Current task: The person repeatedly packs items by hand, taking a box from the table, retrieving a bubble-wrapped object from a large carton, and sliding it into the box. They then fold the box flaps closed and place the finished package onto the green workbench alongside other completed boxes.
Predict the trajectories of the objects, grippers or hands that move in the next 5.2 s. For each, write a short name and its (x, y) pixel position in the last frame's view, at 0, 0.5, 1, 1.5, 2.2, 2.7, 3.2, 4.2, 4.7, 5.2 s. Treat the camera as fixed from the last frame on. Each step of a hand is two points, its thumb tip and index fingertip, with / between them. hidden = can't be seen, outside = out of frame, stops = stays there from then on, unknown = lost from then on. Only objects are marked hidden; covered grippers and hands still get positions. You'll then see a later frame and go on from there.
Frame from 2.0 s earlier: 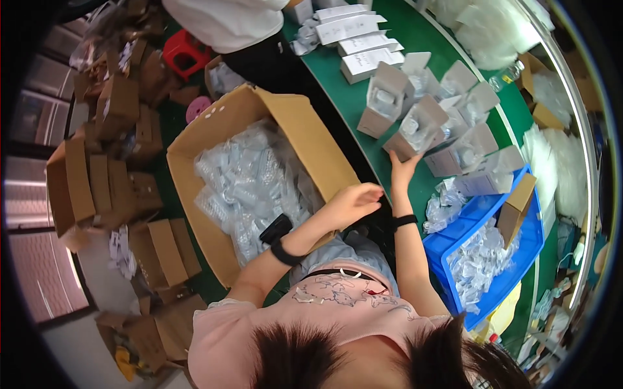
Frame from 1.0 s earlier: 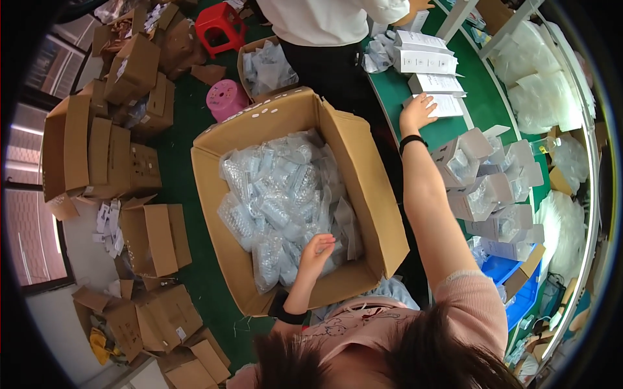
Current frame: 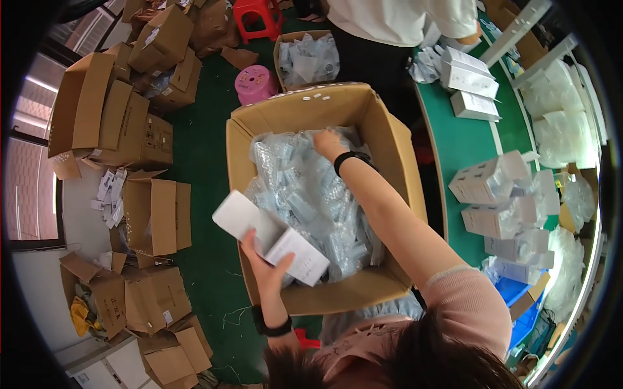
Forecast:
white product box: (287, 251) (284, 255) (359, 244) (490, 251) (509, 280) (494, 302) (500, 262) (507, 261) stops
bubble-wrapped bottle: hidden (330, 141) (426, 140) (548, 259) (539, 306) (525, 305) (511, 270) (518, 264) (511, 267) (511, 269)
left hand: (290, 256)/(250, 228) (302, 265)/(259, 247) (359, 256)/(333, 217) (466, 272)/(486, 242) (487, 289)/(514, 271) (475, 299)/(506, 274) (478, 266)/(500, 246) (489, 262)/(492, 256) (493, 248)/(493, 244) (497, 245)/(496, 243)
right hand: (317, 142)/(317, 140) (329, 150)/(333, 142) (417, 148)/(434, 106) (521, 242)/(545, 247) (514, 303)/(527, 289) (513, 303)/(517, 292) (515, 261)/(514, 258) (471, 255)/(470, 256) (496, 287)/(496, 283) (489, 274)/(496, 265)

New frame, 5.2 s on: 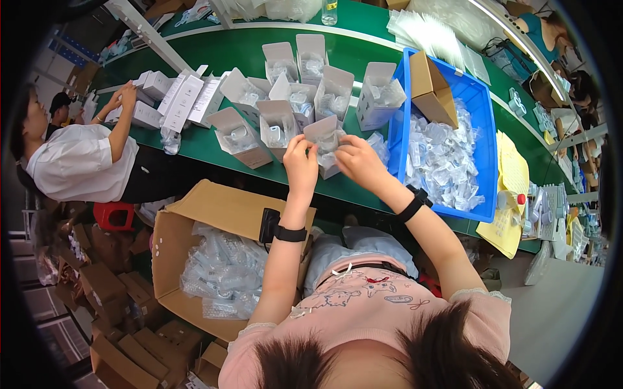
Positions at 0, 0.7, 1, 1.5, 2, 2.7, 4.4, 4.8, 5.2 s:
white product box: (326, 148) (328, 147) (303, 140) (292, 130) stops
white product box: (183, 103) (183, 103) (183, 103) (183, 103) (183, 103) (153, 163) (225, 310) (249, 247) (283, 199)
white product box: (277, 130) (277, 130) (276, 131) (262, 131) stops
white product box: (239, 138) (239, 138) (247, 132) (231, 127) stops
bubble-wrapped bottle: (326, 153) (330, 149) (310, 144) (295, 133) stops
bubble-wrapped bottle: hidden hidden hidden hidden hidden hidden (171, 241) (244, 175) (296, 172)
small clear accessory bag: (328, 142) (332, 142) (315, 137) hidden hidden hidden hidden hidden hidden
left hand: (314, 145)/(311, 146) (251, 166)/(226, 154) (259, 158)/(248, 144) (280, 187)/(256, 168) (269, 257)/(257, 249) (228, 277)/(223, 271) (230, 295)/(210, 305) (264, 241)/(222, 235) (311, 209)/(269, 197)
right hand: (345, 162)/(336, 153) (335, 172)/(346, 148) (314, 168)/(324, 147) (322, 171)/(327, 153) (200, 167)/(183, 157) (165, 179)/(152, 177) (169, 236)/(160, 220) (241, 147)/(242, 123) (304, 149)/(310, 126)

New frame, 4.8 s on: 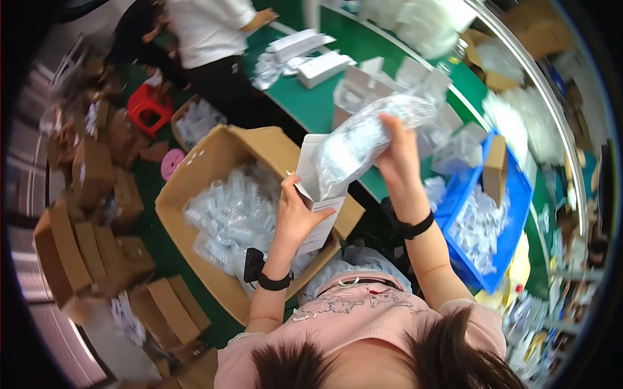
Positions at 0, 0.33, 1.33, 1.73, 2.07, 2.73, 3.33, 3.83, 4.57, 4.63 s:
white product box: (321, 202) (380, 177) (398, 174) (415, 174) (419, 172) (416, 174) (417, 170) (428, 185) (424, 159) (420, 160)
bubble-wrapped bottle: (365, 139) (408, 163) (397, 176) (412, 177) (418, 174) (417, 178) (417, 176) (429, 187) (424, 161) (423, 162)
small clear accessory bag: hidden hidden hidden (414, 180) (444, 156) (424, 171) (420, 174) (436, 186) (429, 156) (427, 156)
left hand: (326, 208)/(295, 179) (389, 201)/(373, 170) (406, 194)/(388, 173) (418, 194)/(409, 170) (417, 184)/(416, 173) (411, 174)/(410, 168) (413, 189)/(413, 174) (420, 202)/(419, 184) (404, 194)/(402, 175) (405, 187)/(403, 168)
right hand: (383, 116)/(388, 101) (424, 150)/(435, 137) (417, 183)/(416, 181) (418, 184)/(416, 180) (455, 164)/(454, 158) (423, 191)/(428, 187) (416, 200)/(425, 184) (434, 206)/(453, 159) (420, 175)/(440, 150) (421, 176)/(441, 152)

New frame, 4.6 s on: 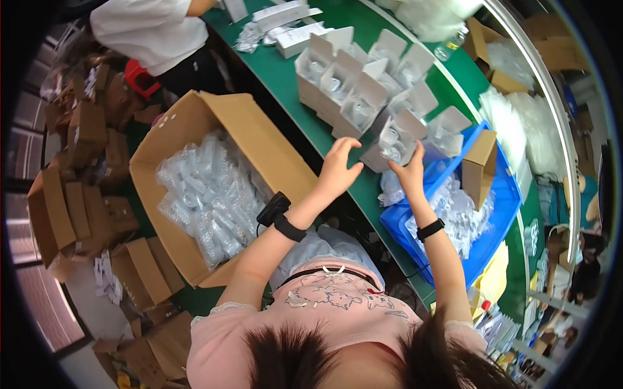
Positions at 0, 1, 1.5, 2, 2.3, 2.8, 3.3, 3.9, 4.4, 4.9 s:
white product box: (393, 143) (396, 157) (391, 155) (392, 160) (394, 164) (392, 159) stops
bubble-wrapped bottle: (394, 145) (394, 162) hidden hidden hidden hidden hidden hidden hidden hidden
small clear accessory bag: (399, 139) (398, 155) hidden hidden hidden hidden hidden hidden hidden hidden
left hand: (364, 168)/(363, 146) (386, 156)/(388, 140) (381, 165)/(390, 155) (382, 161)/(395, 134) (384, 165)/(392, 153) (380, 170)/(394, 158) (375, 171)/(389, 164) (365, 166)/(377, 161) (374, 164)/(376, 150) (369, 156)/(368, 142)
right hand: (391, 160)/(417, 137) (390, 177)/(410, 152) (383, 186)/(395, 161) (391, 182)/(408, 158) (390, 175)/(397, 149) (386, 181)/(396, 154) (388, 183)/(392, 166) (385, 186)/(393, 168) (383, 179)/(392, 162) (385, 178)/(391, 148)

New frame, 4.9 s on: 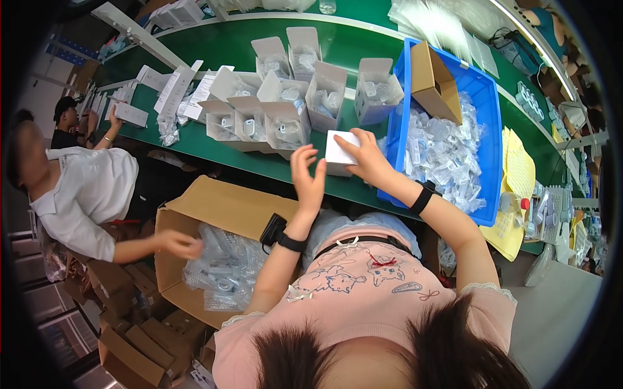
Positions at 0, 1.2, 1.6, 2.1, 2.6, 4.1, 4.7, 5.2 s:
white product box: (287, 129) (301, 157) (294, 149) (296, 150) (297, 157) (296, 162) (302, 158) (295, 158)
white product box: (343, 152) (338, 136) stops
bubble-wrapped bottle: (288, 131) (303, 160) (291, 155) (296, 154) (300, 162) hidden hidden hidden
left hand: (322, 161)/(313, 151) (314, 177)/(286, 147) (301, 170)/(288, 156) (298, 159)/(290, 147) (302, 174)/(299, 153) (299, 168)/(293, 154) (299, 157)/(299, 151) (299, 173)/(296, 155)
right hand: (352, 166)/(336, 139) (329, 177)/(322, 151) (309, 180)/(301, 160) (318, 171)/(311, 153) (319, 179)/(310, 152) (318, 177)/(309, 153) (311, 193)/(301, 168) (320, 193)/(306, 174)

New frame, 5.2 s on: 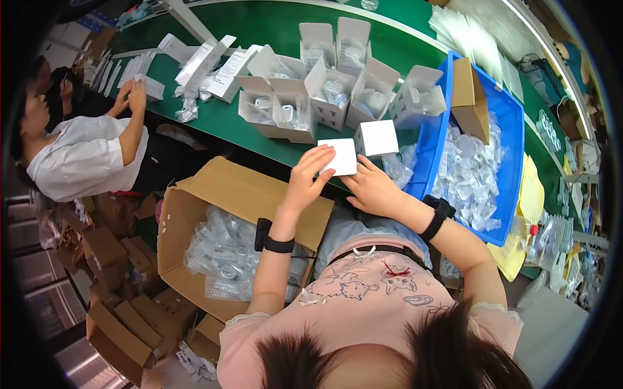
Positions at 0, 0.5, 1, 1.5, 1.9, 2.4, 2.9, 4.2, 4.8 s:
white product box: (337, 158) (340, 162) (337, 157) (337, 159) (338, 159) (339, 162) (339, 160) (342, 159) (342, 139)
left hand: (334, 172)/(334, 153) (337, 179)/(337, 158) (337, 173)/(338, 159) (339, 176)/(339, 161) (334, 176)/(336, 161) (332, 170)/(322, 150) (330, 171)/(322, 151) (342, 172)/(337, 142) (337, 154)/(345, 126)
right hand: (351, 195)/(341, 174) (360, 180)/(352, 156) (354, 173)/(345, 152) (355, 176)/(345, 157) (357, 179)/(345, 157) (360, 181)/(347, 161) (358, 184)/(346, 160) (398, 149)/(390, 118) (398, 162)/(398, 124)

